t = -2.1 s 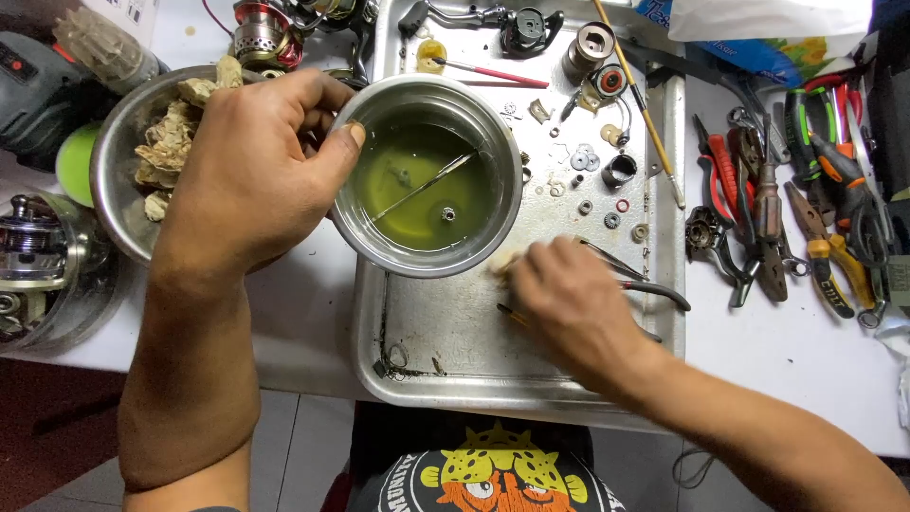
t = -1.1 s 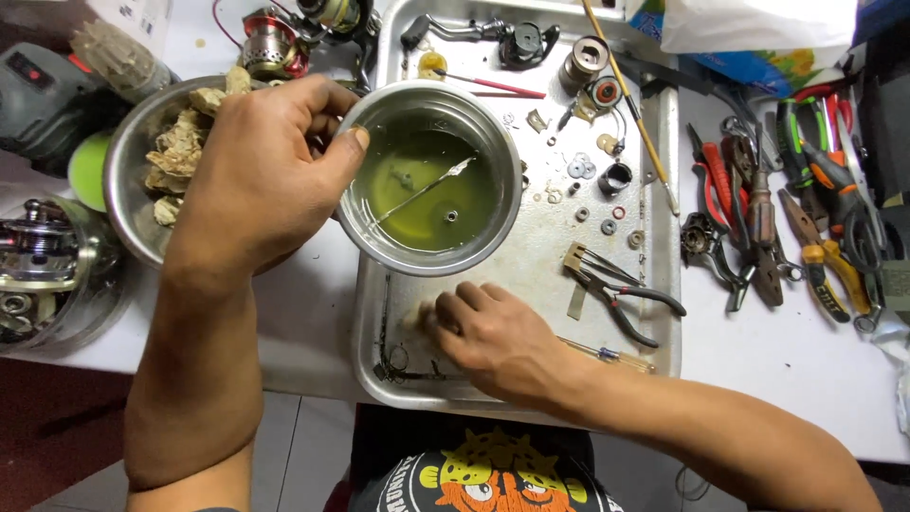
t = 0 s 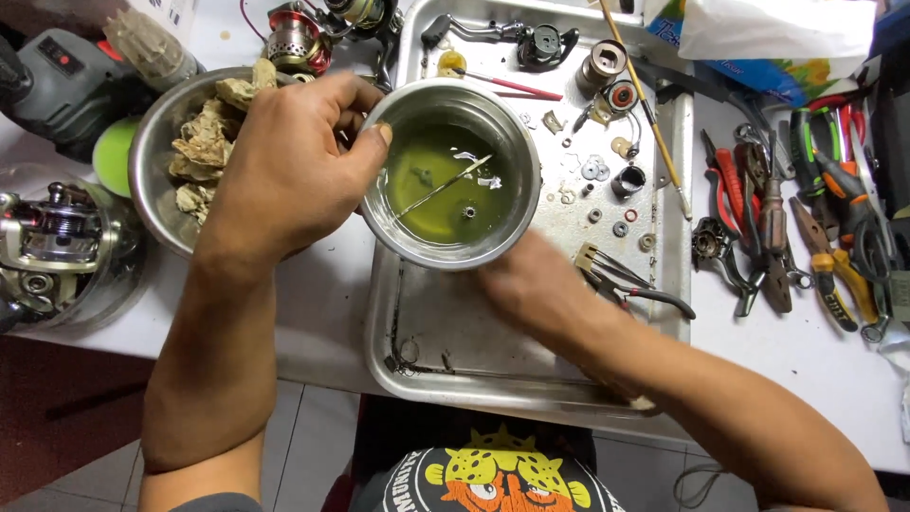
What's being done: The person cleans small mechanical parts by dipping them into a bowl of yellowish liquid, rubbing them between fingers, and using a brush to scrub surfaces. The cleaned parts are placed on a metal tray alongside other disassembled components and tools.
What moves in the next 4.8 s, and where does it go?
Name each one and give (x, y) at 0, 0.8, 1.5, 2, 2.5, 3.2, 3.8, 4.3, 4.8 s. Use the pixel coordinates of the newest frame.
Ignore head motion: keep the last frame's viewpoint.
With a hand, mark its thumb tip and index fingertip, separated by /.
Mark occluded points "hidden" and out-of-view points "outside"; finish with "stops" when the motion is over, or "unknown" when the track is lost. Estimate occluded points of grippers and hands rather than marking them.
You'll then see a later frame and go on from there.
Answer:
small steel bowl: (449, 175) (463, 211) (486, 254) (498, 251) stops
crumpled stained tissue: hidden (549, 295) (723, 316) stops
thin metal shaft: (444, 186) (444, 186) (444, 186) (444, 186) (502, 230) (502, 243) (505, 240) (502, 243) (498, 246)
left hand: (389, 128)/(393, 131) (414, 164)/(421, 151) (445, 217)/(446, 197) (458, 210)/(456, 174) (481, 252)/(470, 230) (475, 256)/(459, 266) (480, 247)/(480, 248) (486, 247)/(498, 238) (471, 248)/(497, 225)
right hand: (474, 253)/(454, 240) (554, 317)/(556, 288) (741, 298)/(753, 277) (542, 246)/(550, 240) (525, 250)/(523, 234) (519, 249)/(540, 256) (519, 257)/(526, 255) (505, 262)/(511, 262) (497, 272)/(496, 258)

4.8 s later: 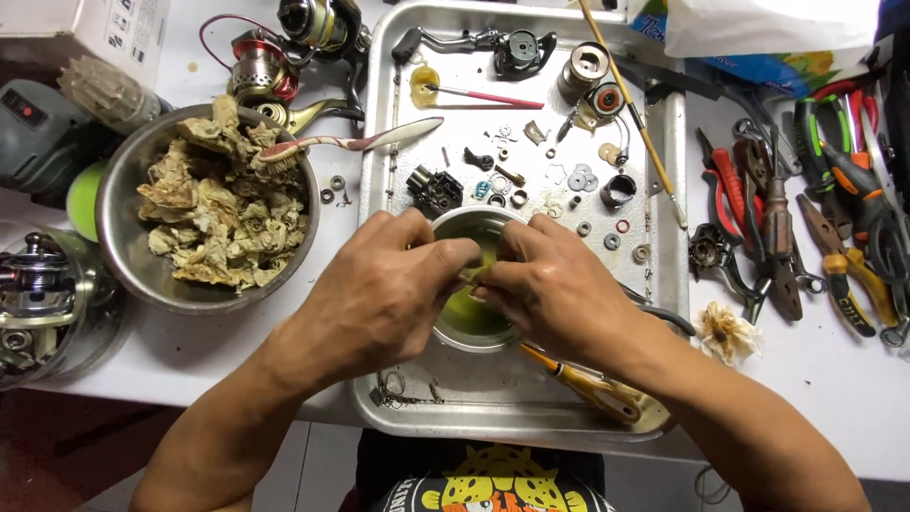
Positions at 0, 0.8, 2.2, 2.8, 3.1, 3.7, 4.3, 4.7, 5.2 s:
thin metal shaft: (471, 282) hidden (573, 274) (576, 316) (576, 316) (576, 316) hidden hidden hidden
small metal gear: (489, 306) (489, 306) (489, 306) (486, 300) (485, 298) (492, 293) (501, 295) (497, 289) (499, 288)
left hand: (447, 281)/(470, 257) (450, 258)/(456, 250) (471, 282)/(474, 231) (495, 302)/(478, 290) (465, 314)/(487, 282) (465, 297)/(486, 278) (475, 302)/(490, 287) (502, 317)/(498, 274) (504, 318)/(501, 280)
right hand: (481, 297)/(481, 281) (461, 276)/(468, 261) (579, 293)/(602, 296) (582, 285)/(598, 258) (587, 312)/(598, 286) (512, 329)/(522, 294) (513, 306)/(510, 294) (510, 302)/(514, 293) (511, 306)/(519, 290)

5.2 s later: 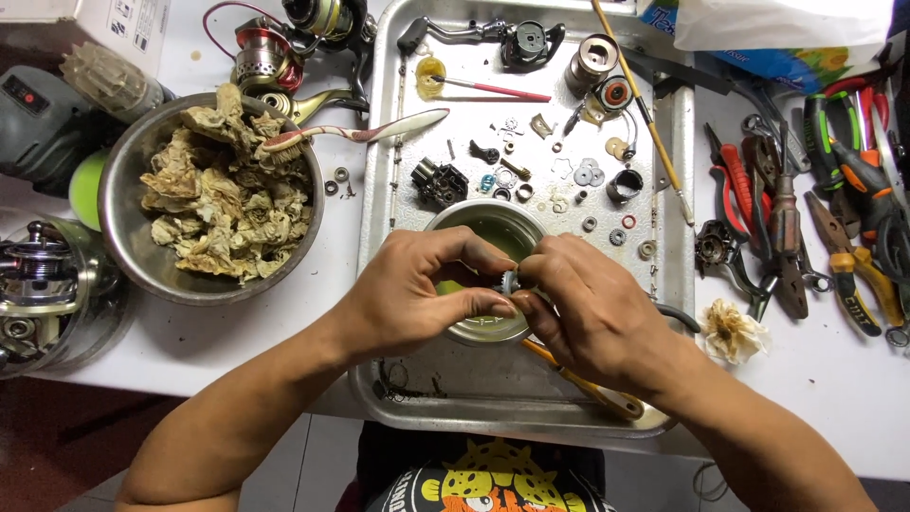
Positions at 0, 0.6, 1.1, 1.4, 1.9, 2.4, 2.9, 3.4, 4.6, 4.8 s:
left hand: (511, 313)/(509, 275) (524, 298)/(516, 281) (511, 291)/(507, 271) (521, 290)/(511, 275) (516, 292)/(499, 268) (514, 286)/(497, 270) (513, 286)/(508, 279) (518, 298)/(508, 284) (515, 286)/(513, 282) (513, 286)/(511, 279)
right hand: (519, 301)/(527, 285) (528, 273)/(523, 291) (522, 291)/(522, 286) (524, 268)/(525, 288) (521, 272)/(522, 284) (521, 286)/(533, 307) (506, 292)/(520, 280) (511, 300)/(510, 285) (510, 292)/(524, 296) (504, 291)/(512, 282)

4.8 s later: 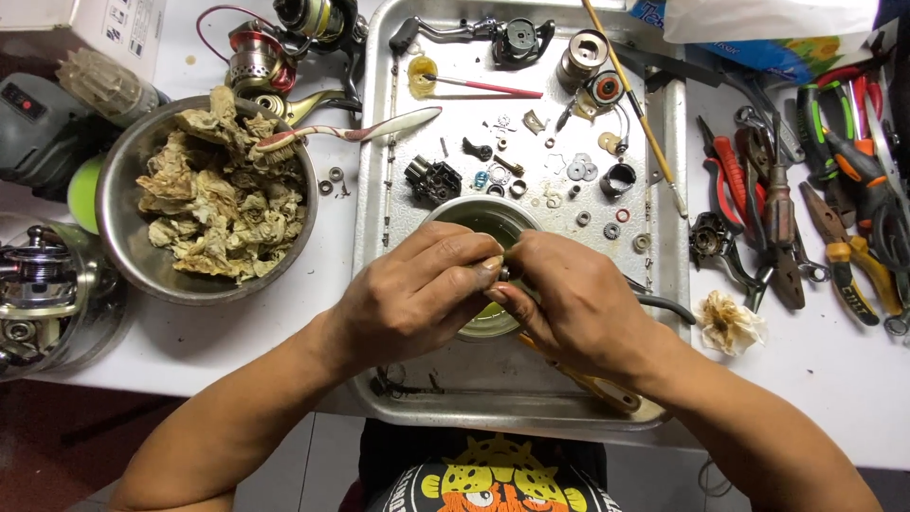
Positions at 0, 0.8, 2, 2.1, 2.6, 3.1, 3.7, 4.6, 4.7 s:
left hand: (502, 279)/(500, 272) (493, 281)/(488, 278) (506, 292)/(495, 267) (504, 287)/(493, 266) (496, 291)/(488, 264) (505, 289)/(494, 264) (500, 281)/(488, 256) (504, 281)/(497, 266) (504, 284)/(498, 268)
right hand: (496, 285)/(504, 276) (500, 290)/(501, 273) (518, 261)/(524, 303) (524, 265)/(533, 302) (514, 279)/(506, 274) (531, 265)/(530, 279) (519, 279)/(527, 292) (507, 274)/(512, 272) (510, 277)/(515, 288)

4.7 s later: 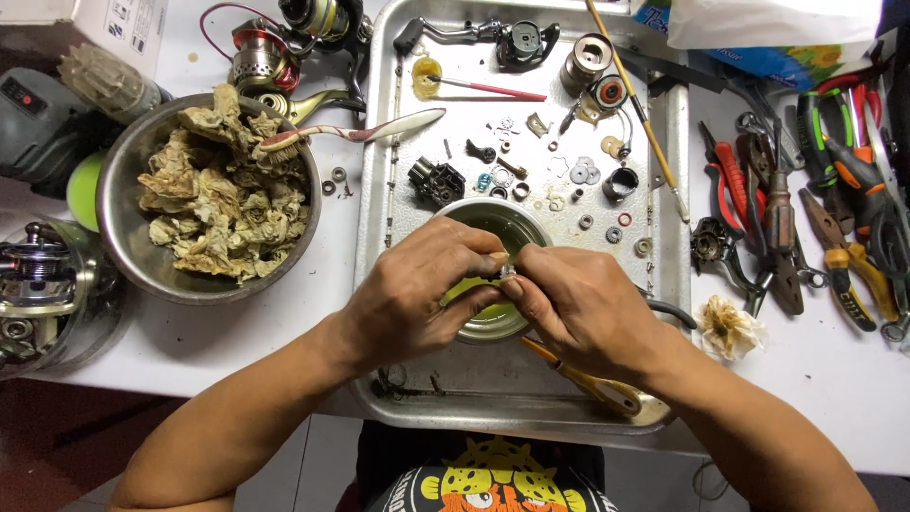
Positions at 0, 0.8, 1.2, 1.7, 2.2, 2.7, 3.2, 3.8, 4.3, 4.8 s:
left hand: (508, 288)/(501, 272) (500, 294)/(497, 267) (509, 289)/(498, 267) (507, 289)/(497, 267) (501, 289)/(496, 252) (502, 291)/(498, 260) (510, 289)/(504, 264) (506, 286)/(498, 256) (507, 286)/(505, 273) (509, 291)/(505, 278)
right hand: (513, 280)/(518, 291) (513, 281)/(513, 279) (523, 266)/(521, 279) (519, 278)/(514, 279) (536, 272)/(528, 265) (513, 280)/(518, 277) (523, 258)/(532, 302) (510, 287)/(514, 269) (505, 298)/(516, 288) (509, 299)/(519, 295)

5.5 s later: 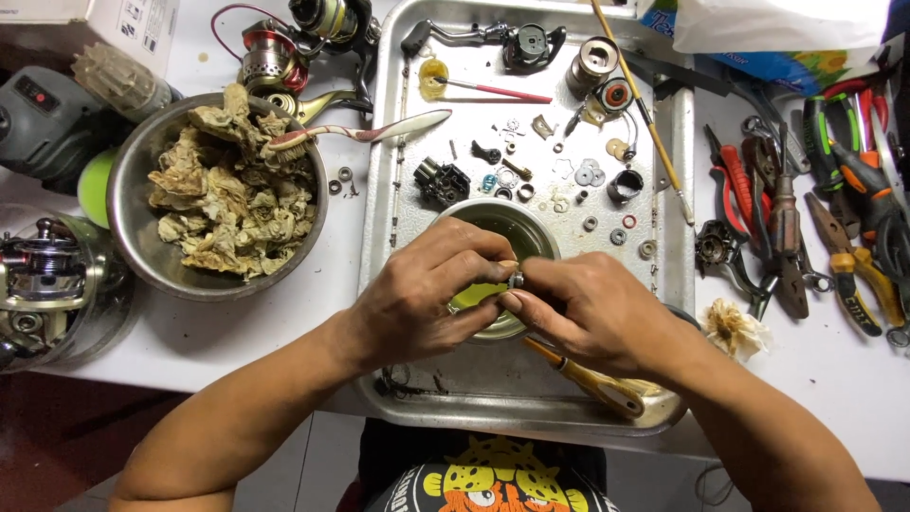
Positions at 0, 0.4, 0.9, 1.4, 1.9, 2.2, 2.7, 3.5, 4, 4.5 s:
small metal gear: (515, 280) (514, 283) (515, 285) (515, 286) (510, 283) (509, 292) (504, 298) (511, 308) (509, 308) (499, 277)
left hand: (511, 288)/(507, 279) (513, 293)/(505, 281) (513, 294)/(506, 282) (516, 296)/(507, 287) (511, 293)/(498, 277) (499, 311)/(504, 273) (493, 310)/(503, 274) (498, 317)/(507, 282) (495, 325)/(500, 293) (494, 297)/(502, 266)
right hand: (516, 298)/(527, 307) (512, 302)/(525, 286) (511, 299)/(521, 307) (513, 307)/(536, 311) (506, 328)/(540, 337) (515, 321)/(558, 301) (526, 288)/(572, 284) (506, 328)/(557, 303) (507, 345)/(553, 299) (539, 288)/(581, 256)

